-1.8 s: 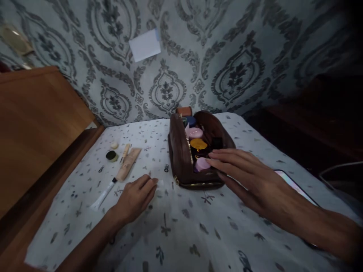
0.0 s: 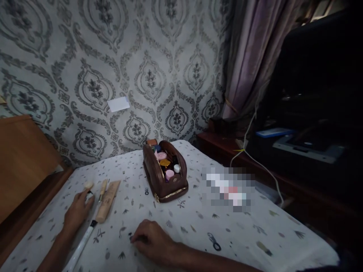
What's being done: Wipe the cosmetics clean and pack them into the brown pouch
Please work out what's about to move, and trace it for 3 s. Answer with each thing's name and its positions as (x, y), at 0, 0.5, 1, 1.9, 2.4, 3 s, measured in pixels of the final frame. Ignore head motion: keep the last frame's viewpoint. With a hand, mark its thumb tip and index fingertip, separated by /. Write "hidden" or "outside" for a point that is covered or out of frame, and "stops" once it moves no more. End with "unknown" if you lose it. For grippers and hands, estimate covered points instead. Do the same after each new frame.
green jar with dark lid: (89, 196) (83, 197) (134, 212) (140, 234) (148, 228) (141, 232)
white wipe: hidden hidden (130, 219) (140, 224) (140, 225) (135, 219)
left hand: (92, 194)/(90, 189) (90, 194)/(84, 191) (135, 215)/(134, 201) (139, 209)/(140, 219) (145, 223)/(148, 211) (139, 212)/(138, 210)
right hand: (135, 247)/(128, 246) (135, 244)/(129, 242) (138, 236)/(134, 205) (135, 253)/(132, 226) (139, 238)/(134, 219) (135, 248)/(136, 223)

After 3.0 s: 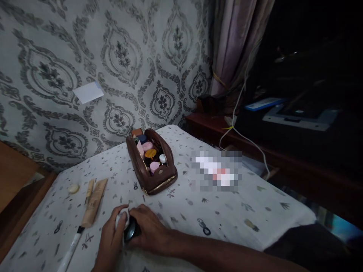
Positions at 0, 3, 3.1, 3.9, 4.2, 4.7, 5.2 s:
green jar with dark lid: (132, 229) (135, 207) (135, 207) (132, 202) (127, 205) (130, 207) (135, 199)
white wipe: (122, 220) hidden hidden (125, 212) (119, 223) (117, 214) (122, 203)
right hand: (125, 248)/(125, 222) (130, 219)/(130, 201) (129, 219)/(131, 201) (134, 191)/(127, 203) (129, 200)/(130, 210) (131, 216)/(130, 198) (135, 208)/(133, 188)

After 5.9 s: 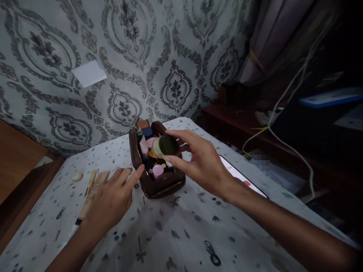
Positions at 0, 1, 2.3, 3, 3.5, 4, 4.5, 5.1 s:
green jar with dark lid: (165, 147) (147, 157) (146, 158) hidden hidden hidden hidden hidden
small yellow jar: (77, 176) (77, 176) (77, 176) (77, 176) (91, 183) (108, 192) (127, 203) (127, 219)
white wipe: hidden hidden hidden hidden hidden hidden (110, 210) (117, 219)
left hand: (124, 183)/(143, 167) (126, 180)/(141, 168) (126, 183)/(143, 166) (101, 225)/(115, 216) (61, 191)/(64, 179) (79, 180)/(77, 174) (111, 212)/(114, 197) (118, 218)/(120, 207)
right hand: (164, 154)/(162, 135) (148, 167)/(143, 157) (152, 151)/(148, 155) (146, 193)/(134, 192) (127, 232)/(118, 241) (117, 238)/(109, 241) (118, 228)/(118, 204) (111, 246)/(119, 236)

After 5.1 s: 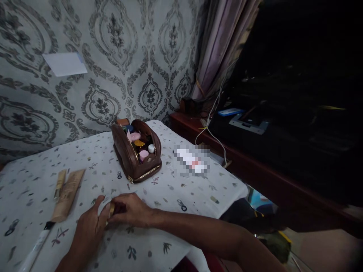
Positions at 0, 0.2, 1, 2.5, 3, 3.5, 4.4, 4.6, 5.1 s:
small yellow jar: (111, 209) (111, 208) (115, 205) (111, 202) (109, 203) hidden hidden hidden (119, 212)
white wipe: (104, 206) (103, 204) (102, 206) (101, 217) (97, 216) (110, 202) (107, 204) (109, 209) (97, 214)
left hand: (107, 202)/(104, 197) (107, 201)/(109, 209) (105, 202)/(108, 203) (107, 202)/(107, 202) (101, 199)/(107, 203) (107, 210)/(117, 197) (112, 210)/(115, 194) (111, 213)/(119, 199) (93, 199)/(98, 210)
right hand: (104, 225)/(110, 216) (102, 226)/(110, 215) (107, 218)/(111, 203) (107, 217)/(109, 202) (105, 210)/(110, 204) (107, 203)/(115, 204) (105, 203)/(113, 206) (107, 206)/(113, 194) (120, 220)/(114, 204)

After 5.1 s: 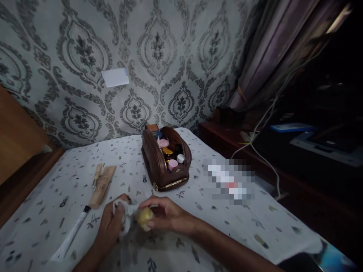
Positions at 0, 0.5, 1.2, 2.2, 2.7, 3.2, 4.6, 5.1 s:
small yellow jar: (145, 218) (195, 144) (173, 153) (171, 155) (170, 156) (170, 156) (168, 156) (167, 157)
white wipe: (126, 214) (174, 180) (175, 180) (175, 181) (175, 182) (174, 183) hidden hidden
left hand: (124, 198)/(126, 210) (166, 186)/(175, 161) (163, 186)/(176, 161) (163, 186)/(176, 159) (162, 187)/(178, 161) (162, 188)/(176, 162) (137, 212)/(146, 191) (135, 215)/(144, 195)
right hand: (147, 228)/(140, 209) (195, 144)/(195, 140) (173, 158)/(171, 155) (172, 155)/(178, 161) (173, 155)/(177, 159) (172, 154)/(176, 159) (172, 158)/(170, 160) (172, 155)/(170, 161)

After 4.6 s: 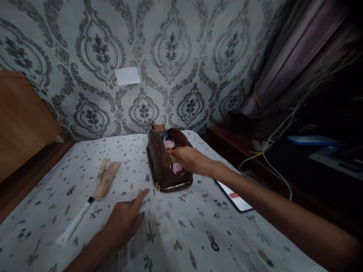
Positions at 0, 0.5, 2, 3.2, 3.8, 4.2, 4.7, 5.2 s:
white tube with black cap: (75, 221) (75, 221) (75, 221) (83, 203) (124, 187) (137, 187) (128, 206) (121, 202)
white wipe: hidden hidden hidden hidden (117, 199) (132, 197) (121, 196) (106, 198)
left hand: (138, 209)/(148, 190) (135, 212)/(146, 193) (132, 214)/(141, 196) (78, 210)/(84, 202) (121, 191)/(118, 181) (124, 198)/(133, 185) (118, 193)/(117, 190) (107, 186)/(107, 182)

